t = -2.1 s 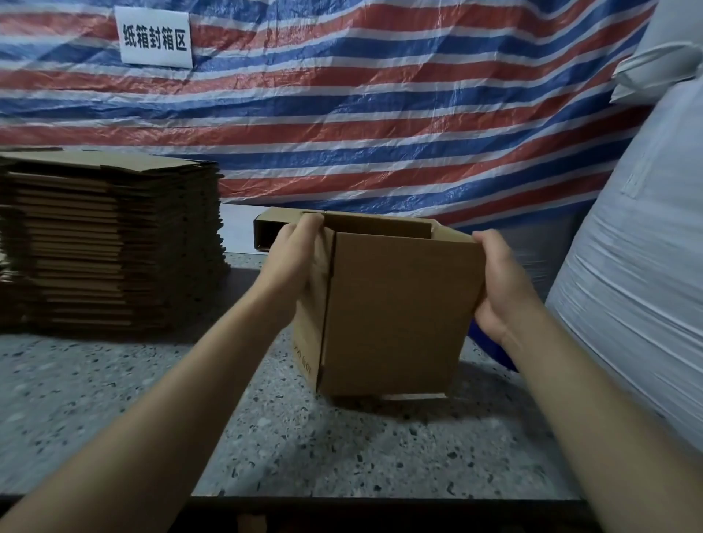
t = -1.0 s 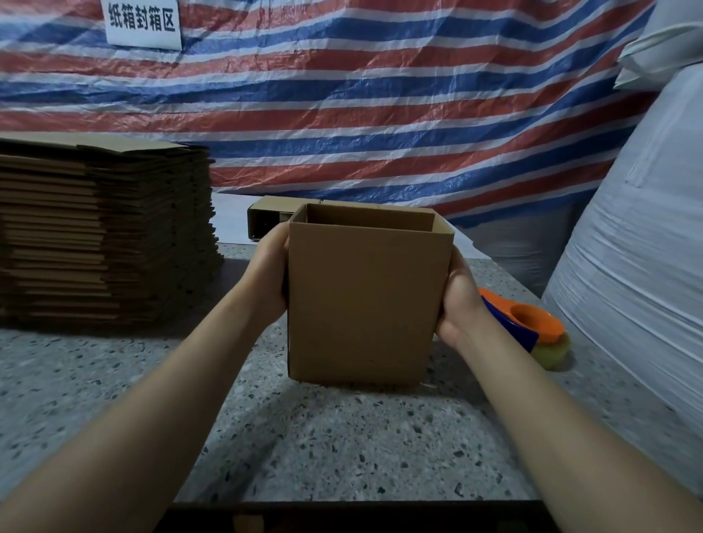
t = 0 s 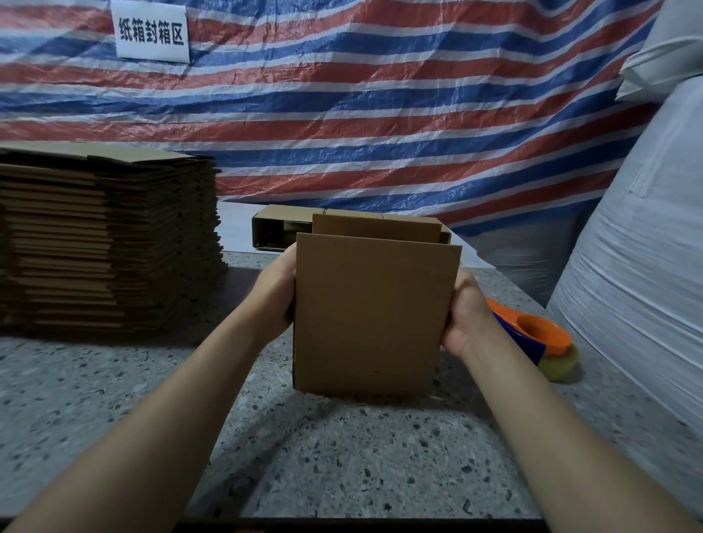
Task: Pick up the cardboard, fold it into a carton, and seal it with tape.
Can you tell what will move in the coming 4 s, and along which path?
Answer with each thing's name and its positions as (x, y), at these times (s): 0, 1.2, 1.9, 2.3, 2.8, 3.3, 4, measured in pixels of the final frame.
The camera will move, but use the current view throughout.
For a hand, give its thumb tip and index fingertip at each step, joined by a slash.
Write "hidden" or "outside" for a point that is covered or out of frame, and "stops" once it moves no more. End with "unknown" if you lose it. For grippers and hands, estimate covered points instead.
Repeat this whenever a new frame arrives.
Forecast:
brown cardboard carton: (373, 308) (370, 319) (370, 323) (373, 325) stops
orange and blue tape dispenser: (531, 340) (531, 340) (531, 340) (531, 340) (531, 340) (513, 332) (381, 149)
left hand: (319, 250)/(337, 263) (314, 253)/(304, 217) (313, 249)/(329, 251) (320, 251)/(332, 248) (407, 264)/(406, 255) (408, 264)/(406, 257) (356, 210)/(373, 236)
right hand: (425, 261)/(404, 265) (431, 268)/(438, 232) (437, 262)/(419, 260) (439, 261)/(417, 260) (457, 251)/(458, 265) (475, 333)/(513, 344) (433, 125)/(421, 163)

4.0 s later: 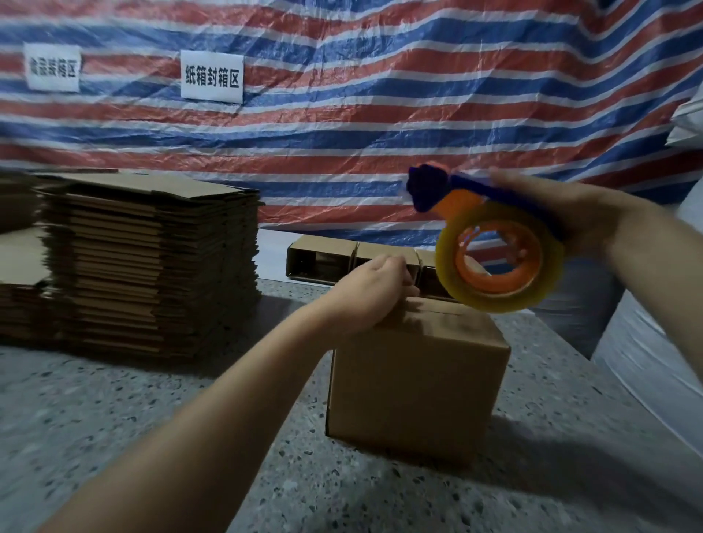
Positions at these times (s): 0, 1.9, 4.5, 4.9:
orange and blue tape dispenser: (489, 236) (486, 272) hidden hidden
left hand: (400, 254)/(416, 281) (326, 268)/(329, 278) (439, 313)/(396, 287) (484, 347)/(442, 297)
right hand: (487, 176)/(469, 209) (451, 231)/(453, 239) unknown

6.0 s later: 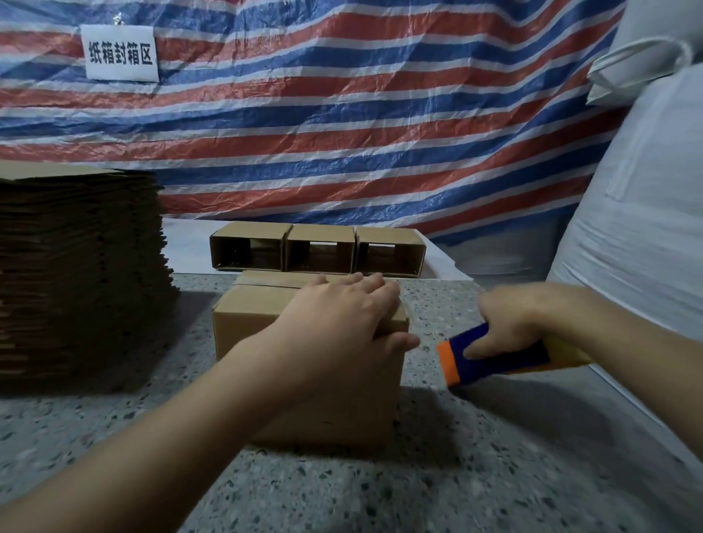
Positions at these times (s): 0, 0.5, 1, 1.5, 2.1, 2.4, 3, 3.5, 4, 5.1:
brown cardboard carton: (311, 363) (305, 364) (303, 367) (287, 371) (288, 372) (259, 300) (237, 261) (231, 259) (170, 270) (170, 270)
orange and blue tape dispenser: (514, 352) (489, 365) stops
brown cardboard carton with printed corner mark: (44, 170) (44, 170) (44, 170) (44, 170) (44, 170) (44, 170) (44, 170) (44, 170) (44, 170) (110, 105)
left hand: (419, 336)/(403, 275) (420, 332)/(404, 275) (418, 331)/(401, 281) (411, 312)/(389, 248) (220, 304)/(212, 293) (212, 260)/(234, 282) (204, 253)/(199, 256) (189, 249)/(187, 251) (210, 184)/(210, 179) (76, 30)/(59, 55)
right hand: (458, 353)/(493, 336) (450, 326)/(492, 350) (404, 299)/(407, 328) (418, 292)/(392, 278) (385, 332)/(364, 304) (359, 251)/(347, 283) (292, 259)/(283, 267) (269, 252)/(264, 263) (271, 207)/(272, 225) (239, 61)/(264, 95)

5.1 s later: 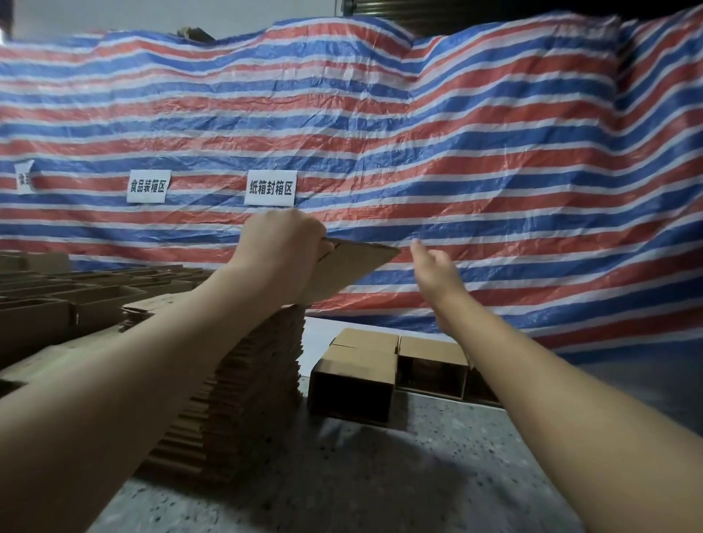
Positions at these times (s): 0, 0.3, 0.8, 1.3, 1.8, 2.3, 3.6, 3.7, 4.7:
brown cardboard carton with printed corner mark: (324, 269) (401, 294) (461, 383) (475, 470) (475, 492) (475, 481) (467, 500) stops
left hand: (327, 233)/(309, 245) (412, 212)/(412, 223) (422, 281)/(383, 292) (420, 360)/(390, 364) (420, 376)/(370, 375) (409, 367)/(376, 365) (412, 403)/(431, 421) (417, 410)/(435, 435) (390, 386)/(440, 412)
right hand: (414, 236)/(419, 251) (518, 208)/(496, 236) (575, 283)/(573, 308) (580, 371)/(549, 384) (594, 402)/(542, 415) (579, 392)/(528, 415) (573, 418)/(519, 433) (574, 424)/(526, 440) (545, 432)/(534, 419)

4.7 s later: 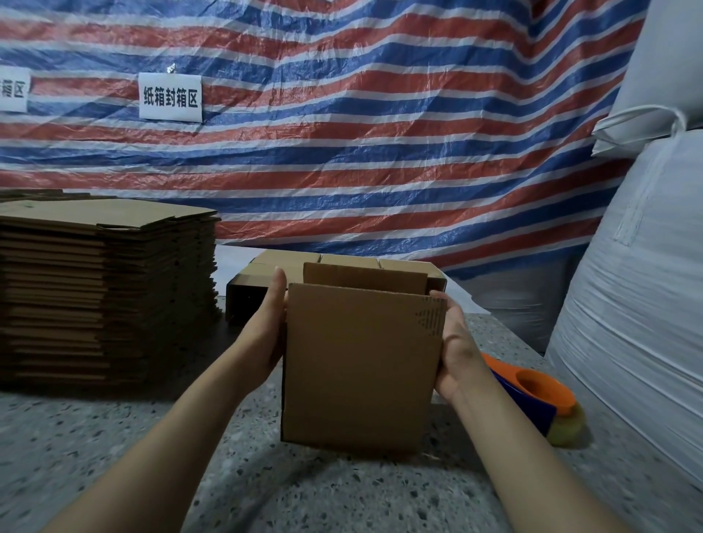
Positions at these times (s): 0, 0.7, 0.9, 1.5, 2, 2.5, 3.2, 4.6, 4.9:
orange and blue tape dispenser: (532, 399) (532, 399) (532, 399) (532, 399) (532, 399) (509, 395) (454, 239) (400, 261) (391, 262)
brown cardboard carton with printed corner mark: (360, 360) (359, 369) (359, 368) (360, 375) stops
left hand: (284, 266)/(335, 289) (306, 295)/(307, 281) (309, 300)/(300, 261) (307, 301)/(319, 304) (396, 313)/(392, 297) (391, 311)/(391, 296) (384, 300)/(386, 288) (299, 263)/(315, 261) (302, 255)/(298, 278)
right hand: (422, 301)/(416, 294) (414, 311)/(410, 301) (415, 313)/(427, 278) (421, 310)/(409, 308) (417, 310)/(407, 309) (465, 372)/(507, 379) (445, 196)/(444, 231) (401, 232)/(419, 256) (386, 239)/(407, 261)

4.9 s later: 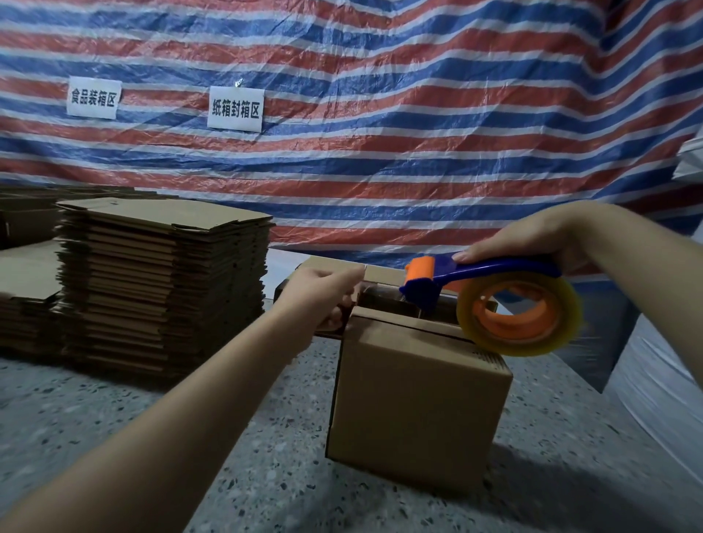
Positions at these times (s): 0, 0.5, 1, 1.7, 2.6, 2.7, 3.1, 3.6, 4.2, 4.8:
orange and blue tape dispenser: (503, 301) (479, 300) (479, 302) (478, 305) (559, 340) (560, 341) (611, 344) (627, 376) (627, 380) (581, 438)
left hand: (363, 270)/(356, 294) (344, 303)/(344, 323) (350, 315)/(351, 344) (365, 318)/(358, 296) (395, 307)/(366, 320) (436, 323)/(412, 298) (468, 369)/(436, 329) (518, 395)/(487, 327) (515, 391)/(500, 337) (518, 390)/(497, 339)
right hand: (456, 263)/(470, 285) (426, 277)/(457, 293) (425, 277)/(453, 294) (427, 277)/(451, 293) (498, 312)/(522, 324) (499, 311)/(524, 328) (548, 315)/(559, 329) (556, 339)/(577, 357) (548, 362)/(578, 365) (530, 421)/(582, 451)

